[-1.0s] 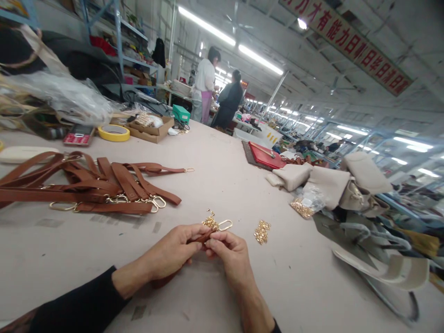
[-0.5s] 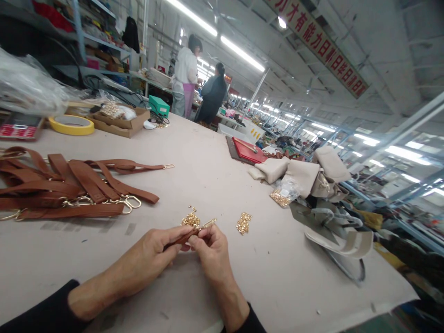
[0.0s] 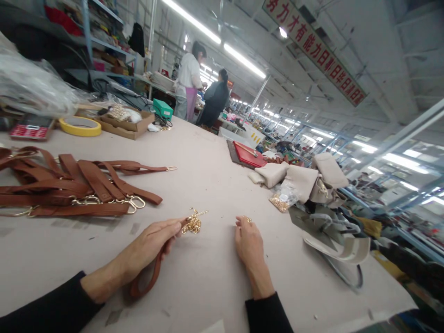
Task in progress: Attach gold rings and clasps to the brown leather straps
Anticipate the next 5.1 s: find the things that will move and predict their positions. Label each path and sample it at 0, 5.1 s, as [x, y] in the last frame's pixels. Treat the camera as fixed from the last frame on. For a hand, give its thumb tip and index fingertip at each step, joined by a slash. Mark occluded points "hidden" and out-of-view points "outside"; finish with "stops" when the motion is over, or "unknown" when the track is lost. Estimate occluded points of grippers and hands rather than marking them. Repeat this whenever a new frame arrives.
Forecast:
right hand: [238, 227]/[233, 219] [168, 245]/[175, 232]

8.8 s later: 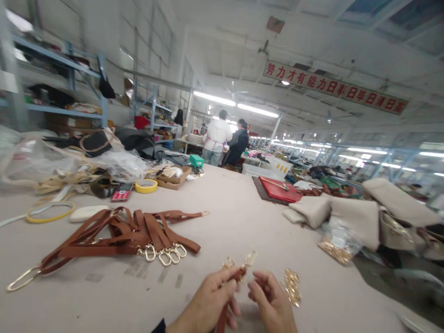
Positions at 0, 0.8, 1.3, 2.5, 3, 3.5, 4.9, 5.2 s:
brown leather strap with gold clasp: [226, 305] [231, 271] [233, 277] [231, 277] [229, 281] [228, 284] [207, 325] [208, 332]
left hand: [238, 278]/[245, 270] [237, 283]/[234, 278] [234, 286]/[232, 279] [237, 285]/[243, 286] unknown
right hand: [251, 275]/[250, 273] [283, 278]/[273, 273] unknown

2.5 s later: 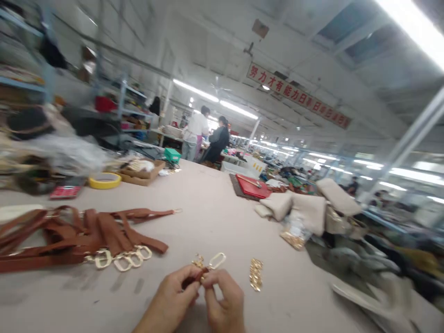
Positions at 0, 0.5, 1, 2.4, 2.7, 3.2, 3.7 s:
brown leather strap with gold clasp: [196, 277] [194, 281] [192, 285] [166, 332] outside outside [174, 327]

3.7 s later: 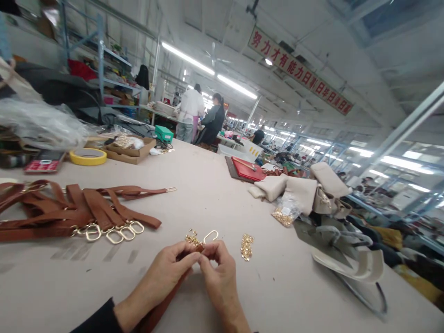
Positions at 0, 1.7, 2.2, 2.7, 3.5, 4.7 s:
brown leather strap with gold clasp: [170, 294] outside hidden hidden hidden hidden
brown leather strap with gold clasp: [35, 232] hidden hidden hidden [167, 275] [191, 260]
right hand: [201, 255]/[204, 257] outside outside [193, 297]/[190, 276] [195, 262]/[186, 264] [197, 257]/[203, 260]

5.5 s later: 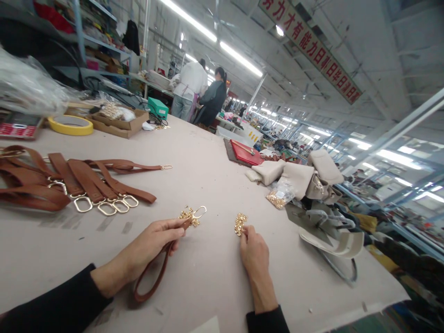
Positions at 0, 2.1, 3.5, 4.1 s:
brown leather strap with gold clasp: [161, 264] [176, 253] [182, 239] [183, 239]
left hand: [188, 229]/[191, 229] [197, 238]/[196, 238] [193, 242]/[196, 248] [195, 238]/[195, 249]
right hand: [245, 234]/[243, 232] [229, 230]/[230, 234] [196, 240]/[201, 240] [196, 241]/[195, 233]

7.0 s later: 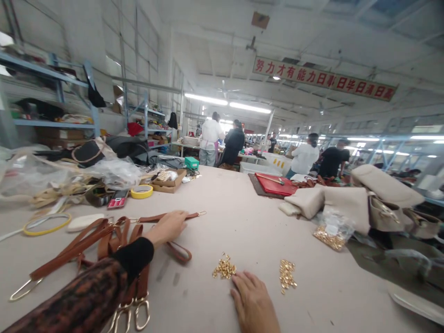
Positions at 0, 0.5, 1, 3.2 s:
brown leather strap with gold clasp: [170, 218] [180, 220] [210, 271] hidden
left hand: [187, 222]/[191, 216] [189, 218]/[189, 222] [221, 240]/[225, 265] unknown
right hand: [235, 291]/[230, 279] [248, 284]/[242, 283] [245, 274]/[243, 278] [287, 292]/[281, 283]

